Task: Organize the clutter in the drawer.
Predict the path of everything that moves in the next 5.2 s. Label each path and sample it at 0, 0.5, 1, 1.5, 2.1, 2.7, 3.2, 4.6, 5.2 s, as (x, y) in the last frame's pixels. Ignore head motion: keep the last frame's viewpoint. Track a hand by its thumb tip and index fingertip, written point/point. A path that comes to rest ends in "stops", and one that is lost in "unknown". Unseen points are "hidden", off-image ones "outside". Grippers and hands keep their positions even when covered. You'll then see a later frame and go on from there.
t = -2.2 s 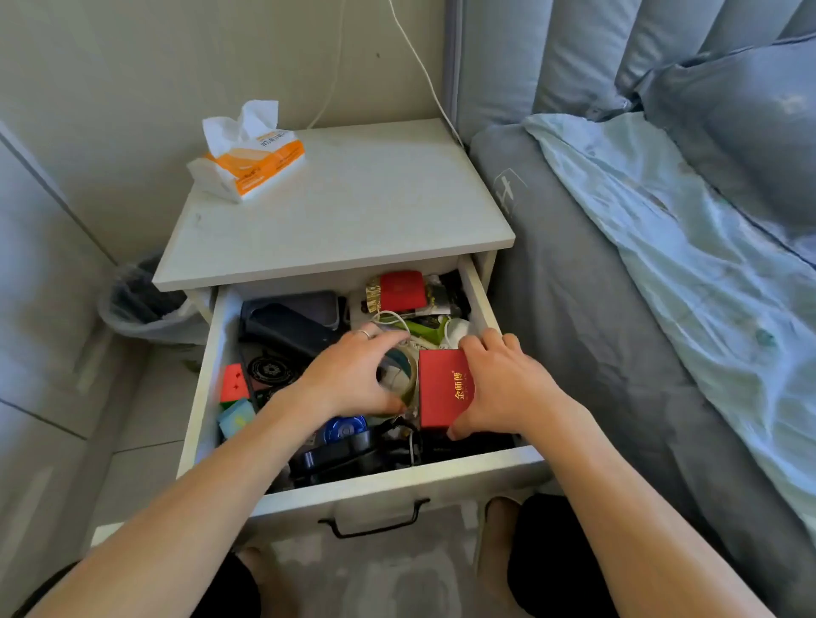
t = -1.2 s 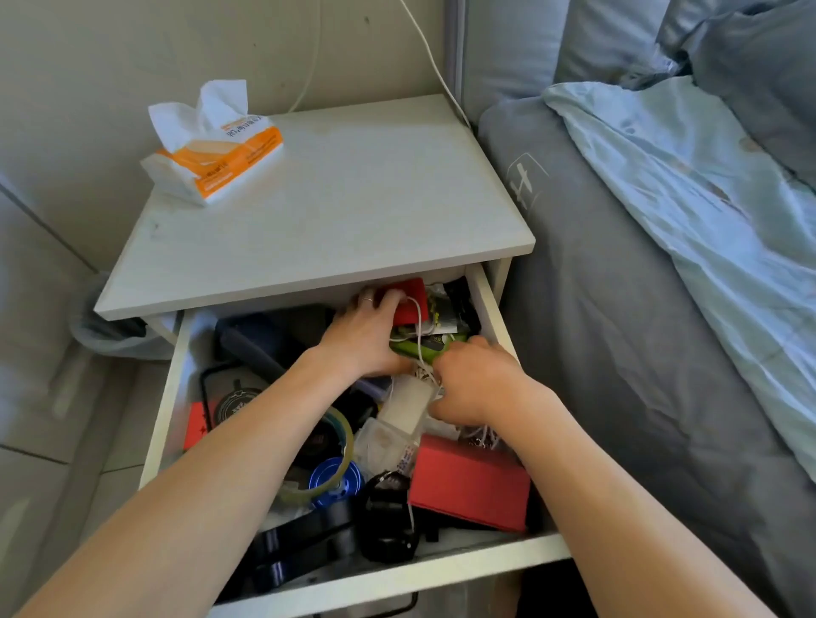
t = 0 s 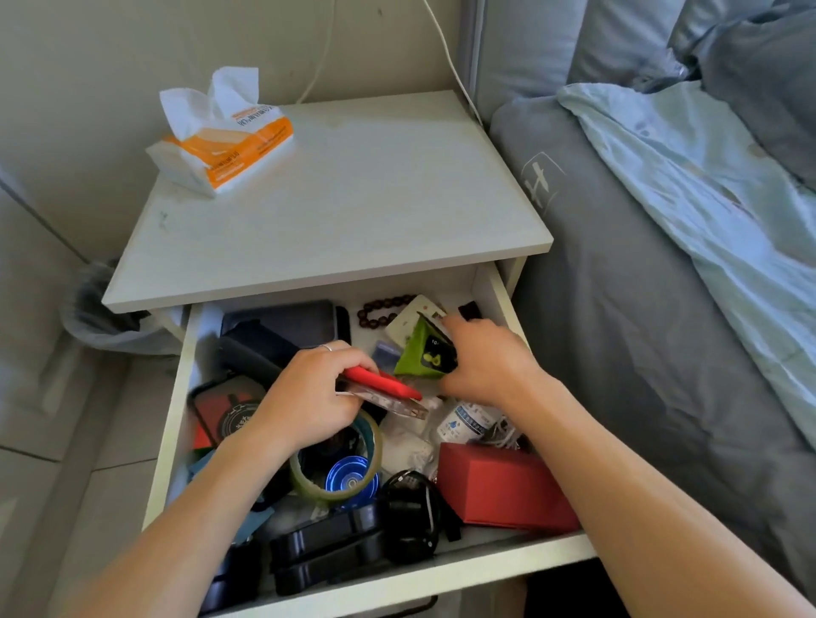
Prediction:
red pouch with gold drawstring: (380, 384) (403, 389) (390, 392) (390, 392) (419, 406) (410, 311) stops
green and black packet: (426, 350) (432, 377) (421, 385) (434, 389) (426, 349) (445, 357) stops
clear phone case: (386, 403) (391, 404) (384, 412) (384, 412) (394, 377) (406, 340) (367, 341) (262, 330) (291, 325)
long dark hard case: (259, 350) (259, 350) (259, 350) (259, 350) (259, 350) (259, 350) (259, 350) (286, 384) (279, 381)
cream booklet: (416, 319) (416, 319) (420, 322) (419, 323) (370, 316) stops
left hand: (354, 395)/(382, 380) (405, 361)/(403, 362) (383, 312)/(379, 308) (418, 353)/(415, 324) (410, 422)/(397, 393) (370, 340)/(383, 325) (291, 343)/(318, 319) (260, 385)/(272, 346) (269, 344)/(280, 333)
right hand: (445, 377)/(447, 332) (433, 379)/(442, 356) (426, 393)/(441, 346) (436, 424)/(442, 350) (444, 370)/(452, 354) (435, 422)/(455, 399) (418, 332)/(411, 336) (308, 312)/(325, 322) (331, 347)/(330, 328)

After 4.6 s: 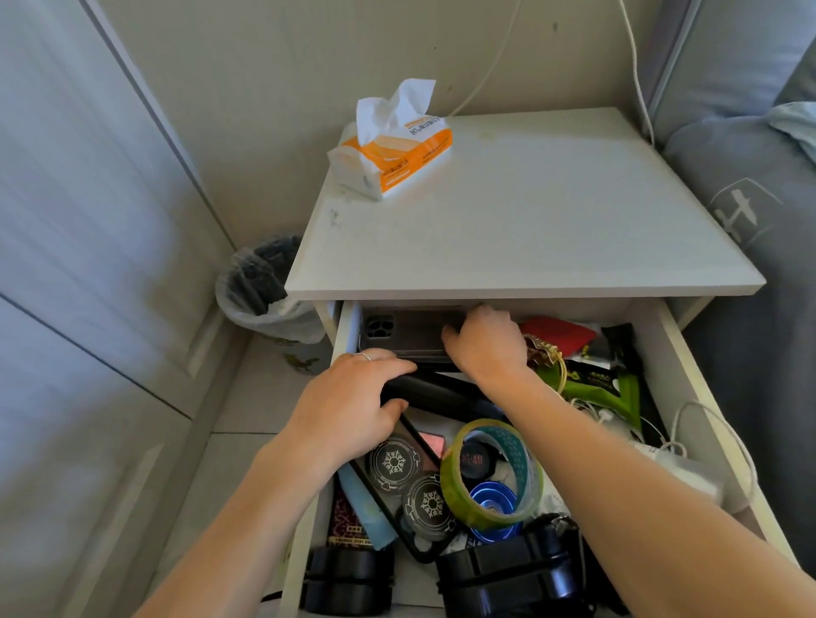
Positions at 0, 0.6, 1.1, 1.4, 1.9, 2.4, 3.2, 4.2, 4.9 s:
clear phone case: (408, 334) (440, 336) (452, 339) (434, 406) stops
black-rimmed phone case with ring emblem: (405, 482) (405, 482) (405, 482) (403, 482) (388, 491) (418, 413) (445, 422) (453, 421) (463, 436)
left hand: (406, 390)/(419, 352) (410, 349)/(419, 340) (419, 355)/(417, 345) (389, 393)/(383, 384) (342, 420)/(330, 429) (363, 400)/(362, 386) (421, 413)/(415, 392) (427, 418)/(414, 388) (433, 390)/(433, 375)
right hand: (449, 323)/(466, 335) (468, 362)/(465, 341) (483, 357)/(476, 339) (478, 391)/(468, 380) (473, 428)/(460, 418) (474, 380)/(458, 380) (487, 409)/(476, 400) (471, 404)/(482, 397) (481, 416)/(486, 389)

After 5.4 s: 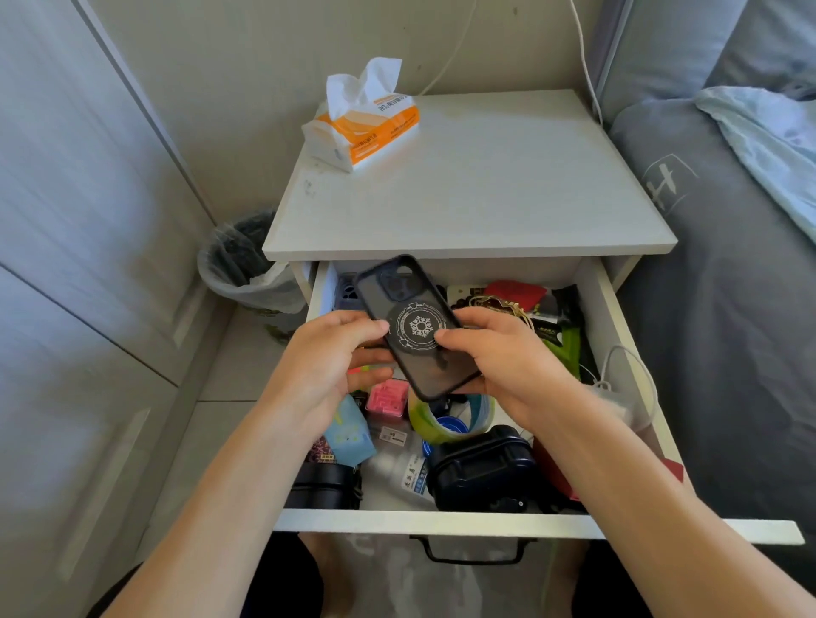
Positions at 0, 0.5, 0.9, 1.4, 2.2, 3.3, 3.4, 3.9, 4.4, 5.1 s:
black-rimmed phone case with ring emblem: (417, 326) (402, 338) (398, 301) (378, 290) (388, 290) (389, 284) (389, 284) (390, 295) stops
left hand: (387, 327)/(385, 325) (353, 323)/(359, 315) (337, 308)/(329, 294) (351, 299)/(358, 289) (360, 304)/(382, 302) (381, 310)/(384, 289) (385, 309)/(384, 290) (395, 320)/(404, 305) (442, 379)/(428, 359) (377, 354)/(370, 305)
right hand: (433, 332)/(428, 324) (434, 323)/(433, 321) (449, 315)/(457, 308) (422, 286)/(425, 287) (411, 304)/(425, 295) (439, 316)/(438, 311) (440, 318)/(434, 310) (466, 325)/(452, 315) (514, 373)/(505, 356) (466, 352)/(463, 341)

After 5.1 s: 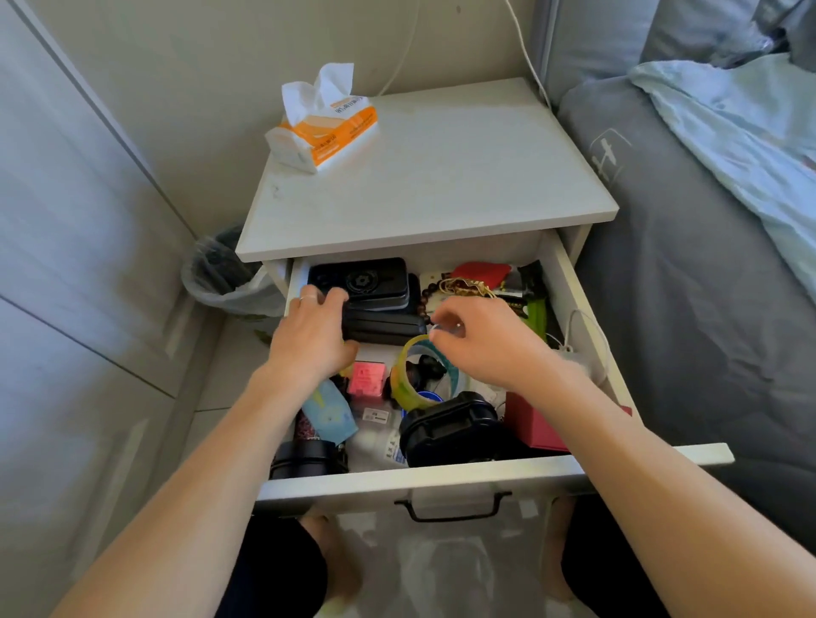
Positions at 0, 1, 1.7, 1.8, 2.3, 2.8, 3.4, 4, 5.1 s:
long dark hard case: (376, 327) (298, 305) (309, 294) (317, 292) (376, 306) (377, 332) (373, 332) (384, 333) (384, 333)
Rubik's cube: hidden (339, 350) (353, 315) (376, 307) (473, 299) (478, 306) (478, 306) (460, 310) (346, 334)
left hand: (354, 340)/(344, 295) (295, 308)/(288, 311) (305, 303)/(299, 296) (315, 302)/(307, 293) (360, 315)/(357, 289) (350, 341)/(353, 315) (335, 345)/(342, 332) (367, 340)/(373, 325) (352, 360)/(341, 294)
right hand: (431, 327)/(430, 318) (346, 366)/(361, 345) (340, 324)/(368, 310) (368, 314)/(394, 296) (463, 316)/(476, 301) (417, 338)/(428, 330) (407, 343)/(414, 330) (434, 310)/(436, 296) (350, 351)/(351, 287)

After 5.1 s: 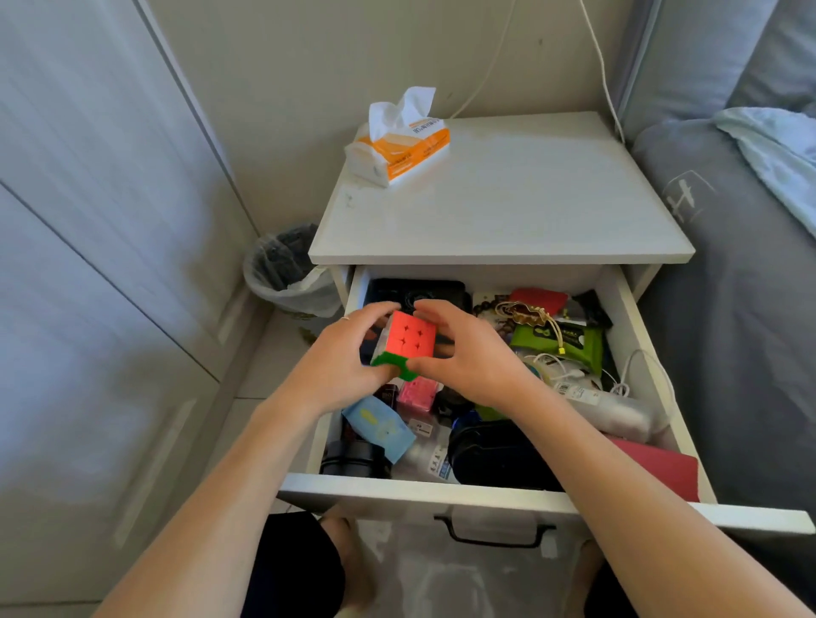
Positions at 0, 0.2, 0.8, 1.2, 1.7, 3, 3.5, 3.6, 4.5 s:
red gift box: (653, 469) (653, 469) (653, 469) (669, 497) (746, 498) (436, 285) (452, 296) (451, 294) (449, 325)
red pouch with gold drawstring: (535, 302) (535, 302) (535, 302) (535, 302) (535, 302) hidden hidden hidden (580, 432)
green and black packet: (557, 342) (557, 342) (557, 342) (557, 342) (557, 342) (536, 361) (551, 368) (556, 377) hidden
Rubik's cube: (405, 344) (387, 352) (400, 349) stops
cream booklet: hidden hidden hidden hidden hidden (489, 311) (504, 318) (508, 316) (537, 382)
left hand: (408, 370)/(404, 306) (379, 373)/(379, 328) (517, 399)/(531, 378) (539, 423)/(558, 411) (538, 410)/(552, 382) (415, 276)/(404, 267) (427, 286)/(421, 276) (426, 284)/(419, 274) (424, 303)/(418, 295)
right hand: (408, 362)/(414, 300) (423, 356)/(426, 315) (594, 421)/(595, 418) (568, 478)/(593, 418) (624, 386)/(620, 391) (494, 326)/(507, 298) (506, 333)/(531, 317) (514, 331)/(534, 318) (548, 437)/(554, 373)

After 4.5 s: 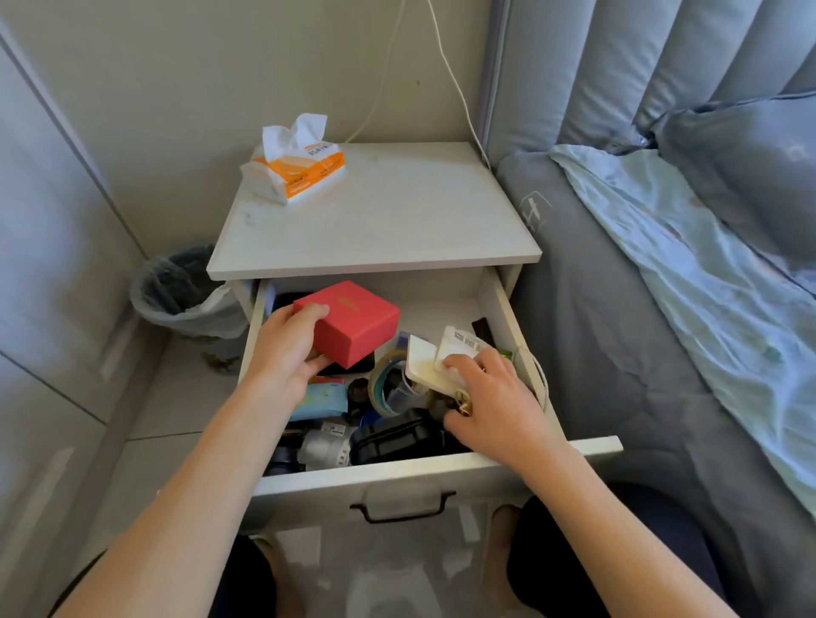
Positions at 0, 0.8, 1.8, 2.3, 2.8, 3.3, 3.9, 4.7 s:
red gift box: (348, 321) (388, 313) (403, 307) (413, 306) stops
yellow-green tape roll: (396, 384) (396, 384) (396, 384) (396, 384) (396, 384) (417, 375) (380, 346) (395, 348)
red pouch with gold drawstring: (467, 403) (501, 437) stops
cream booklet: (431, 366) (450, 392) (468, 391) (468, 391) (468, 391) (459, 370) (459, 382) (462, 377)
white printed card packet: (462, 347) (477, 377) (461, 345) (461, 345) (461, 345) (477, 329) (464, 325) (449, 316)
left hand: (326, 307)/(321, 299) (367, 294)/(359, 300) (391, 347)/(407, 348) (409, 326)/(425, 296) (441, 328)/(447, 318) (446, 396)/(438, 334) (391, 336)/(369, 316) (409, 343)/(384, 314)
right hand: (442, 410)/(444, 357) (452, 334)/(457, 359) (420, 307)/(431, 308) (436, 325)/(434, 325) (501, 332)/(478, 320) (466, 414)/(443, 330) (422, 366)/(439, 336) (430, 326)/(458, 307)

